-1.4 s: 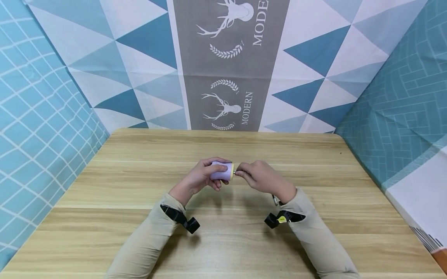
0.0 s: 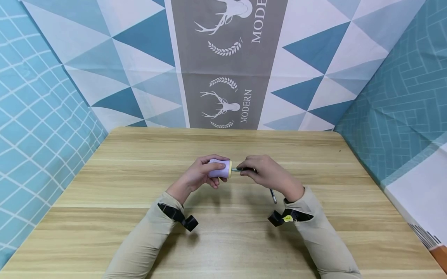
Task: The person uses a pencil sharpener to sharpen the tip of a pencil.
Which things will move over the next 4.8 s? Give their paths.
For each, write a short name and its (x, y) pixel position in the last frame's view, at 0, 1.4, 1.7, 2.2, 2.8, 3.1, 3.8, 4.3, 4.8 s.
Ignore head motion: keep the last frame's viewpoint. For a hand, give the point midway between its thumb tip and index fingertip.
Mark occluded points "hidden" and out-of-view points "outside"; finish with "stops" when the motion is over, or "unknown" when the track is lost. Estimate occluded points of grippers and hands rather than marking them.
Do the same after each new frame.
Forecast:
green pencil: (246, 170) (248, 168) (244, 168) (240, 168) (241, 171) (241, 175) (237, 167) (239, 170) (240, 169)
right hand: (235, 173) (244, 169) (235, 170) (230, 170) (229, 175) (233, 176) (229, 169) stops

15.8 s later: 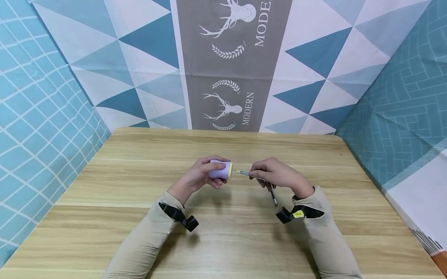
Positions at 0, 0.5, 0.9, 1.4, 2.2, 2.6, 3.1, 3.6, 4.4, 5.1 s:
green pencil: (254, 176) (263, 175) (276, 164) (283, 168) (284, 174) stops
dark blue pencil: (271, 188) (271, 188) (271, 188) (271, 188) (271, 188) (271, 188) (271, 188) (271, 188) (270, 185) (269, 169)
right hand: (248, 178) (254, 172) (270, 160) (279, 161) (278, 170) (278, 170) (279, 165) (269, 168) (265, 185) (261, 167)

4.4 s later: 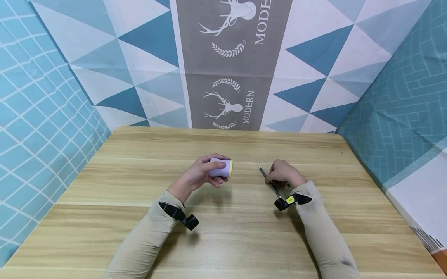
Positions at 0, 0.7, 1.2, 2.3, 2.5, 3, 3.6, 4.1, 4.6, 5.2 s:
dark blue pencil: (271, 184) (270, 168) (261, 161) (250, 171) (249, 171) (246, 169) (245, 167) (249, 172) stops
right hand: (265, 184) (262, 166) (258, 161) (241, 174) (239, 174) (237, 172) (237, 167) (241, 174) (239, 174) (237, 172)

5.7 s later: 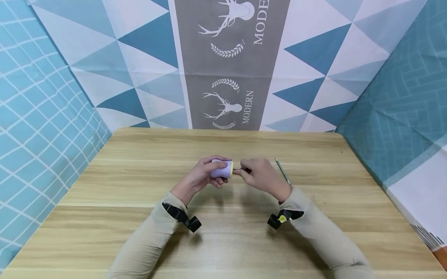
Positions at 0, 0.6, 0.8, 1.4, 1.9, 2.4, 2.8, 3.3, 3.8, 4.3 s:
right hand: (237, 175) (237, 173) (237, 172) (239, 171) (234, 169) (235, 170) (233, 162) (235, 170) (239, 170) (234, 174)

